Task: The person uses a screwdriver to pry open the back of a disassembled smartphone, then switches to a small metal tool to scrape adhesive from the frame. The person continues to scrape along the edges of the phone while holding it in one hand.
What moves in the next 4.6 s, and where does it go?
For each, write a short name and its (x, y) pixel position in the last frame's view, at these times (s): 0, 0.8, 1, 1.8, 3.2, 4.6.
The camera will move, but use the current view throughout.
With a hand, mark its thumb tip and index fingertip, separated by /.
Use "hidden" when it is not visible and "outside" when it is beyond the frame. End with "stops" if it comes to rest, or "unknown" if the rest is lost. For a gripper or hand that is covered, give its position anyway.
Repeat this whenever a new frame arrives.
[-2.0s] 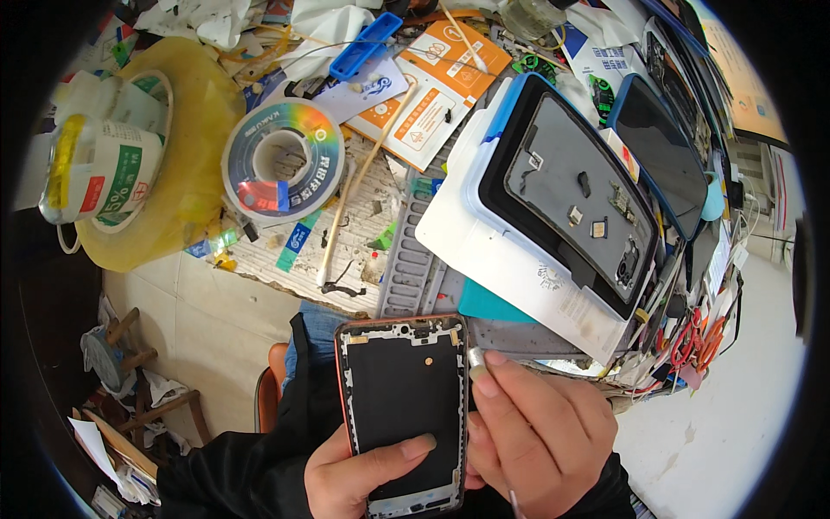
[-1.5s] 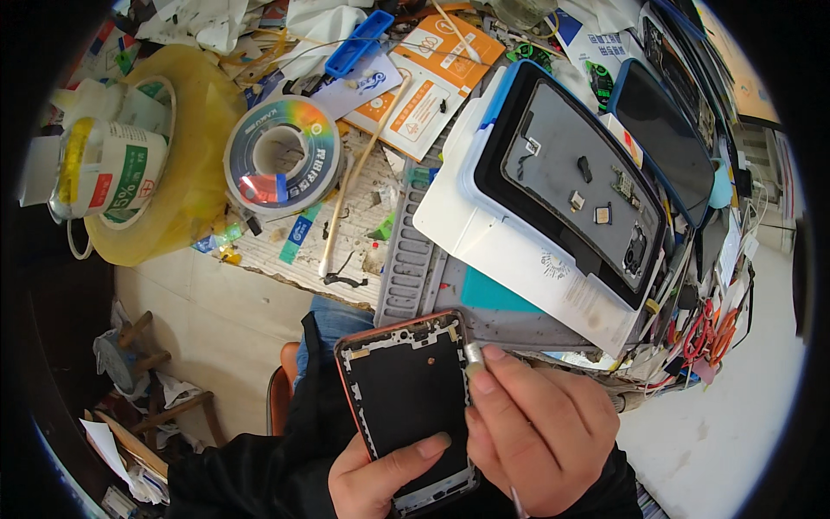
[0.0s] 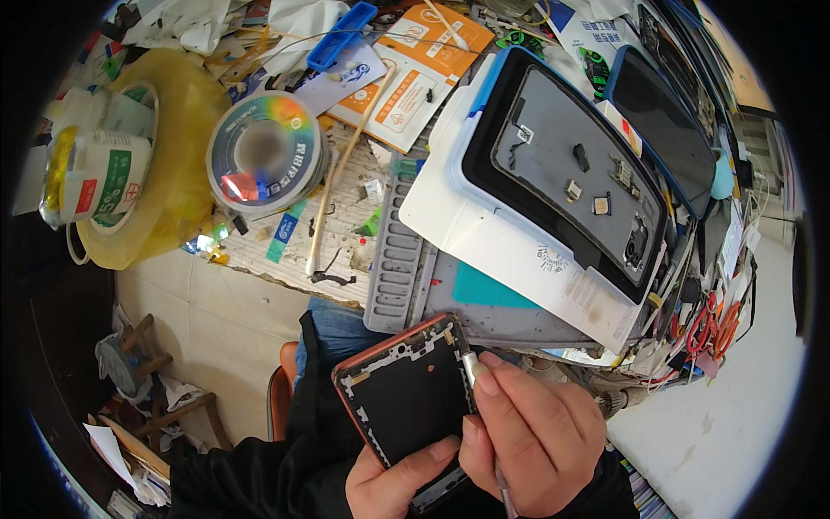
red-edged smartphone frame: (412, 410) (420, 410) (421, 411) (417, 414) (385, 409) (392, 410)
metal craft knife with pink handle: (486, 422) (486, 415) (485, 416) (494, 413) (520, 396) (504, 402)
left hand: (442, 448)/(463, 390) (446, 452)/(467, 405) (445, 446)/(463, 395) (439, 442)/(448, 371) (398, 456)/(445, 432) (407, 456)/(453, 431)
right hand: (487, 416)/(490, 378) (480, 405)/(483, 377) (487, 404)/(489, 373) (481, 412)/(486, 368) (493, 401)/(493, 357) (487, 405)/(490, 361)

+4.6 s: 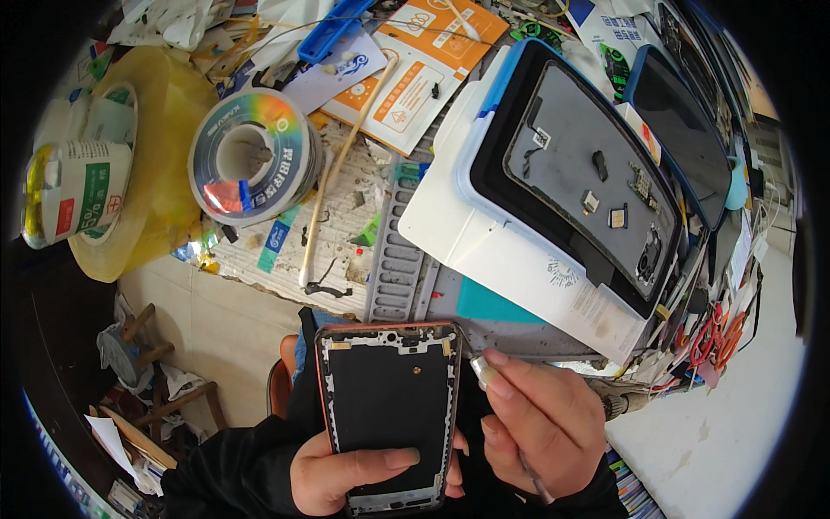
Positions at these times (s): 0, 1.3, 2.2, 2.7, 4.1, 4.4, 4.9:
red-edged smartphone frame: (390, 418) (384, 412) (384, 414) (386, 416) (430, 430) stops
metal craft knife with pink handle: (504, 418) (517, 412) (512, 427) (504, 425) (565, 440) (567, 432) (569, 432)
left hand: (403, 466)/(451, 439) (385, 465)/(444, 440) (392, 460)/(441, 432) (400, 459)/(447, 428) (430, 445)/(464, 469) (417, 435)/(454, 445) (423, 436)/(462, 461)
right hand: (486, 419)/(492, 376) (493, 411)/(493, 372) (490, 432)/(490, 402) (479, 416)/(480, 401) (524, 436)/(534, 424) (533, 431)/(544, 421) (532, 431)/(535, 418)

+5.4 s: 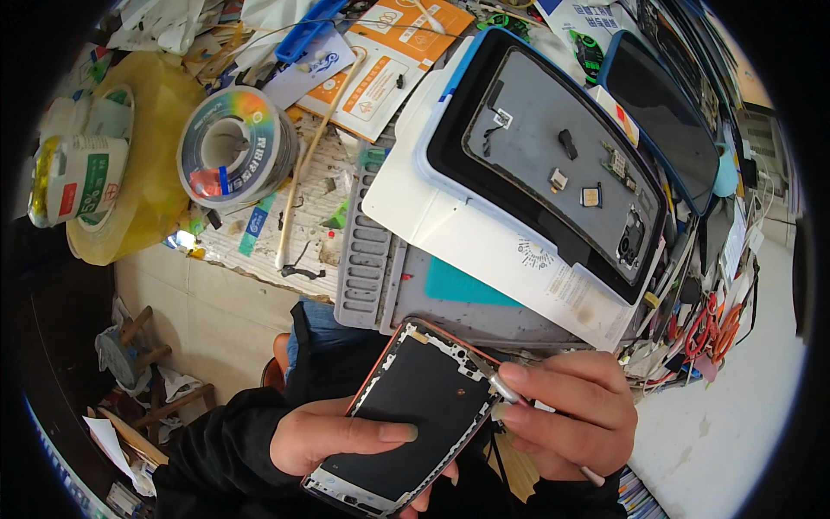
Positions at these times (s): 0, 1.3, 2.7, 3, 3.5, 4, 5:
metal craft knife with pink handle: (538, 420) (500, 406) (488, 409) (483, 412) (484, 416) (471, 412) (475, 416)
left hand: (405, 432)/(448, 459) (407, 435)/(451, 451) (395, 439)/(440, 466) (400, 438)/(445, 469) stops
right hand: (510, 428)/(506, 413) (482, 413)/(469, 384) (456, 425)/(453, 394) (462, 415)/(459, 388) (461, 413)/(463, 384) (435, 431)/(464, 379) (438, 445)/(464, 399)

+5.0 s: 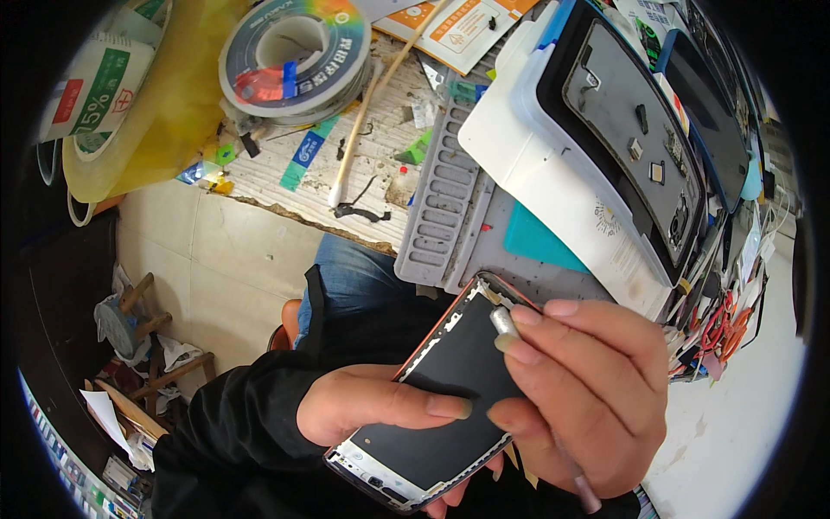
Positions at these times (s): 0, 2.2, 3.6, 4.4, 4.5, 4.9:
red-edged smartphone frame: (438, 392) (445, 391) (476, 371) (465, 401) (462, 401) (466, 409)
metal craft knife with pink handle: (537, 389) (511, 406) (437, 475) (431, 509) (437, 517) (428, 512)
left hand: (446, 395)/(485, 454) (380, 289)/(504, 379) (409, 293)/(480, 296) (440, 315)/(515, 334) (439, 316)/(517, 335) (449, 317)/(532, 360)
right hand: (497, 422)/(526, 370) (496, 431)/(494, 386) (425, 486)/(416, 470) (426, 518)/(418, 506) outside/(425, 518) outside/(424, 516)

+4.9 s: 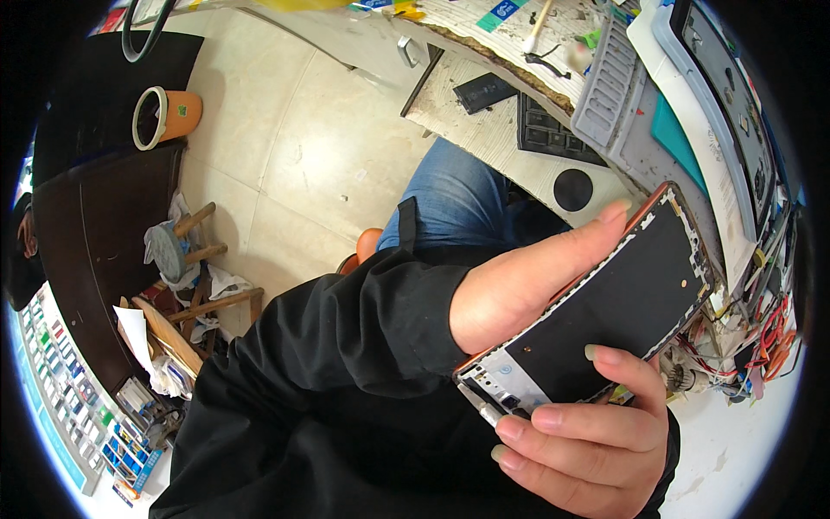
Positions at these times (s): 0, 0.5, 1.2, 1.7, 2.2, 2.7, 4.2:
red-edged smartphone frame: (597, 314) (600, 311) (607, 305) (610, 282) (608, 271) (607, 241) (544, 245)
metal craft knife with pink handle: (525, 450) (526, 444) (524, 455) (639, 487) (699, 369) (675, 312) (663, 291)
left hand: (594, 205)/(663, 262) (590, 203)/(661, 260) (587, 186)/(670, 240) (532, 136)/(663, 236) (634, 369)/(611, 54) (618, 335)/(651, 179) (599, 361)/(584, 182)
right hand: (527, 465)/(522, 454) (528, 464)/(519, 447) (523, 474)/(513, 459) outside/(647, 482) (675, 374)/(702, 336) (654, 322)/(673, 280) (646, 295)/(664, 273)

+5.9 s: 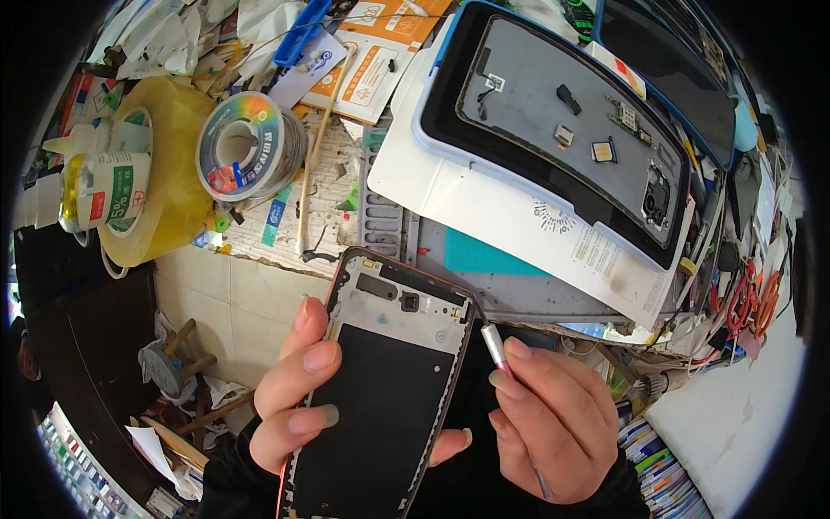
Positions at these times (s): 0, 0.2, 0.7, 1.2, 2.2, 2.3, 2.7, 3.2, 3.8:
metal craft knife with pink handle: (514, 396) (515, 395) (516, 399) (524, 396) (520, 393) (530, 400) (548, 424) (527, 394) (521, 374)
left hand: (458, 427)/(416, 326) (461, 433)/(420, 328) (463, 433)/(414, 331) (459, 443)/(375, 323) (421, 500)/(307, 376) (424, 491)/(309, 374) (433, 487)/(316, 378) (449, 484)/(336, 400) (421, 491)/(309, 374)
right hand: (498, 409)/(503, 379) (499, 410)/(502, 378) (497, 405)/(503, 379) (502, 403)/(504, 373) (516, 406)/(519, 397) (516, 406)/(515, 398) (535, 412)/(517, 400) (525, 401)/(513, 388) (517, 388)/(499, 370)

